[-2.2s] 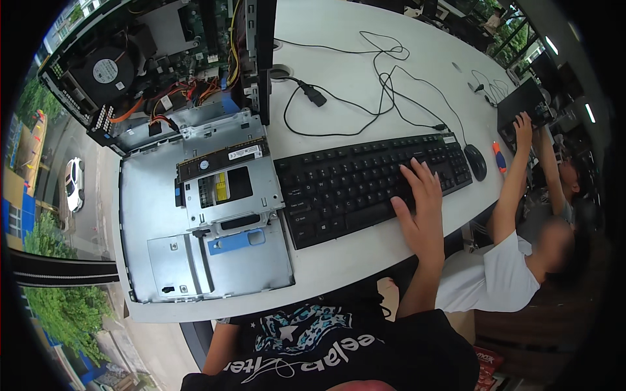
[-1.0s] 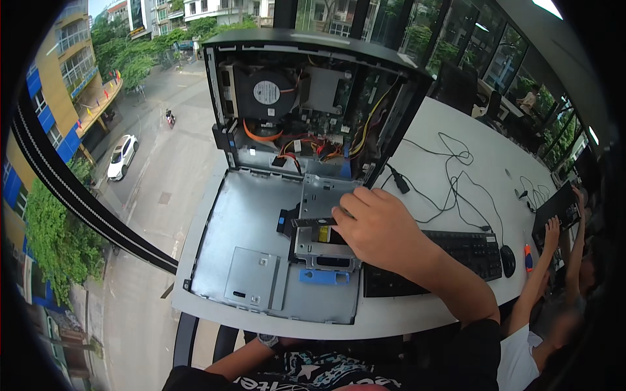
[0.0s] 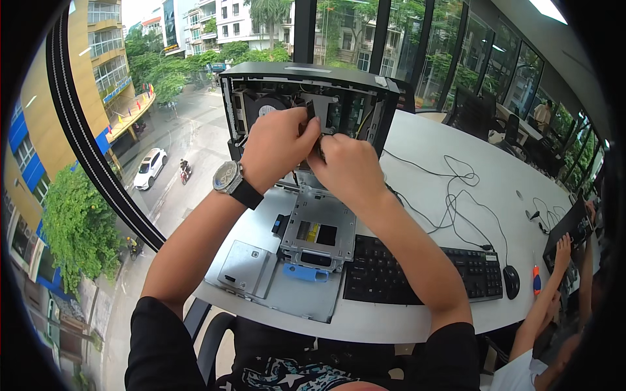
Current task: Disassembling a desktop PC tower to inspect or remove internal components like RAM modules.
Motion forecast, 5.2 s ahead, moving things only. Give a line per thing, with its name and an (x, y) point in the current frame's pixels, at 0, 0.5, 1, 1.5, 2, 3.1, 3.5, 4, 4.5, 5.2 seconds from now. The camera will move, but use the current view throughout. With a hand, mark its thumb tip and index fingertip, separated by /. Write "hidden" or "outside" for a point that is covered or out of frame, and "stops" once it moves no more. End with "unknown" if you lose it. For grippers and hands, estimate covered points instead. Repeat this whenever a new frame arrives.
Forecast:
RAM memory stick: (314, 125) (336, 109) (341, 108) (342, 107) (342, 105) (344, 114) (343, 110) (333, 120) stops
left hand: (318, 121)/(300, 133) (338, 110)/(321, 120) (340, 107)/(324, 114) (340, 106)/(326, 112) (339, 106)/(326, 112) (344, 107)/(328, 113) (345, 107)/(329, 112) (327, 140)/(319, 137) (321, 138)/(315, 139) (328, 138)/(318, 141)
right hand: (309, 153)/(327, 155) (420, 51)/(407, 53) (391, 70)/(363, 68) (392, 69)/(363, 68) (392, 70)/(364, 68) (393, 69)/(365, 68) (391, 64)/(366, 68) (388, 63)/(363, 69) (388, 66)/(367, 75) (390, 66)/(367, 73)

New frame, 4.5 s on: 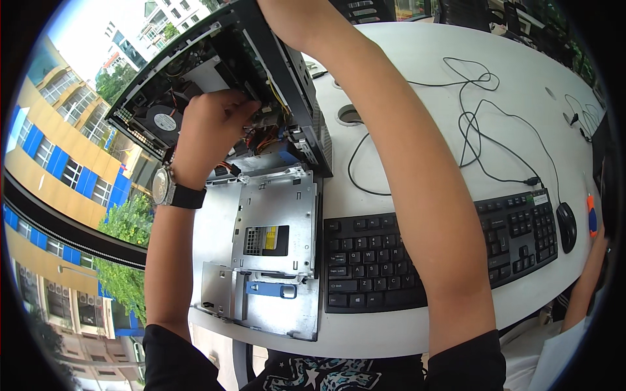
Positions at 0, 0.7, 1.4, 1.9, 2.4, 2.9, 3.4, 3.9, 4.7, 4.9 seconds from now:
RAM memory stick: (243, 78) (243, 80) (241, 80) (240, 80) (245, 80) (249, 80) (261, 74) (261, 74) (269, 67) (271, 65)
left hand: (249, 106)/(246, 108) (255, 101)/(249, 110) (238, 97)/(242, 94) (233, 78)/(230, 92) (231, 65)/(230, 74) (231, 65)/(233, 72) (164, 86)/(172, 83) (129, 119)/(135, 88) (158, 127)/(177, 98) (156, 129)/(173, 101)
right hand: outside/(246, 2) outside outside outside/(242, 2) outside/(242, 5) outside/(243, 2) outside (278, 107)/(293, 103) (282, 90)/(298, 107) (284, 89)/(300, 106)

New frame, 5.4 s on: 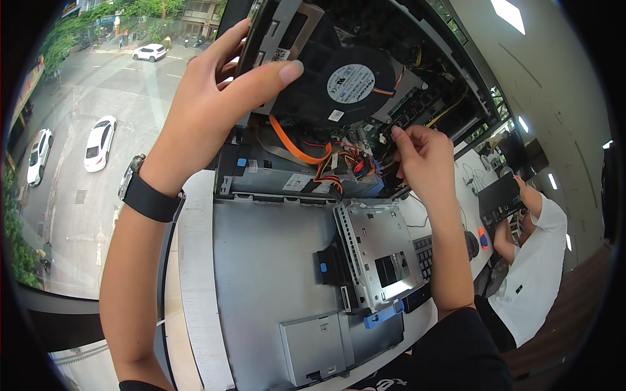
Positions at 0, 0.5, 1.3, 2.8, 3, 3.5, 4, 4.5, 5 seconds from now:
RAM memory stick: (411, 109) (413, 108) (412, 115) (412, 117) (412, 117) (412, 113) (412, 113) (412, 113) (396, 106)
left hand: (297, 73)/(284, 35) (294, 72)/(285, 46) (287, 80)/(275, 31) (281, 81)/(266, 36) (281, 81)/(266, 37) (280, 77)/(271, 45) (247, 53)/outside (423, 84)/(436, 34) (406, 71)/(420, 28)
right hand: (398, 130)/(400, 153) (402, 125)/(407, 148) (439, 94)/(435, 113) (430, 105)/(449, 73) (430, 104)/(447, 74) (431, 109)/(449, 84) (490, 79)/(459, 63) (450, 52)/(416, 43) (446, 51)/(414, 51)

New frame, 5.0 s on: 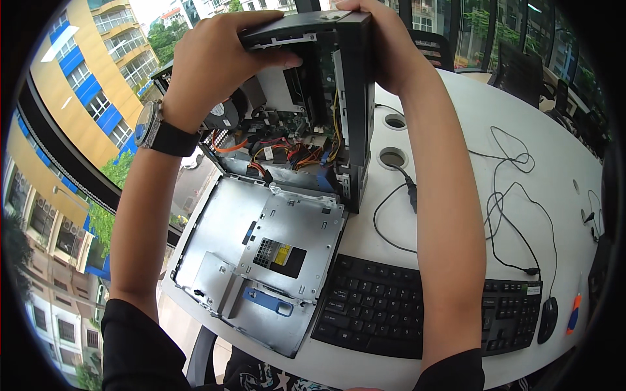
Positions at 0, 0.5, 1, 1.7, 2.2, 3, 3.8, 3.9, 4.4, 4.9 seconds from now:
left hand: (285, 60)/(278, 16) (284, 60)/(276, 17) (291, 44)/outside (298, 75)/(277, 60) (299, 92)/(282, 55) (294, 122)/(288, 121) (292, 119)/(297, 114) (293, 118)/(297, 114) (296, 119)/(298, 115) (304, 140)/(313, 118)
right hand: (340, 1)/(317, 29) (340, 3)/(316, 28) outside/(317, 25) outside/(320, 26) outside/(322, 24) outside/(325, 23) outside/(329, 17) outside/(329, 16) outside/(328, 17) (336, 1)/(322, 25)

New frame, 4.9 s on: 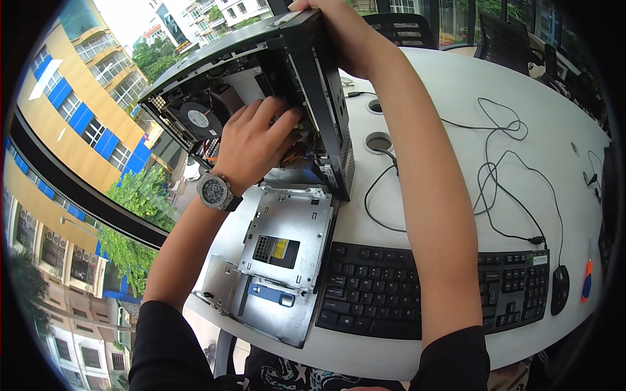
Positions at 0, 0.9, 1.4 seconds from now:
left hand: (289, 138)/(292, 116) (293, 135)/(291, 121) (298, 128)/(286, 60)

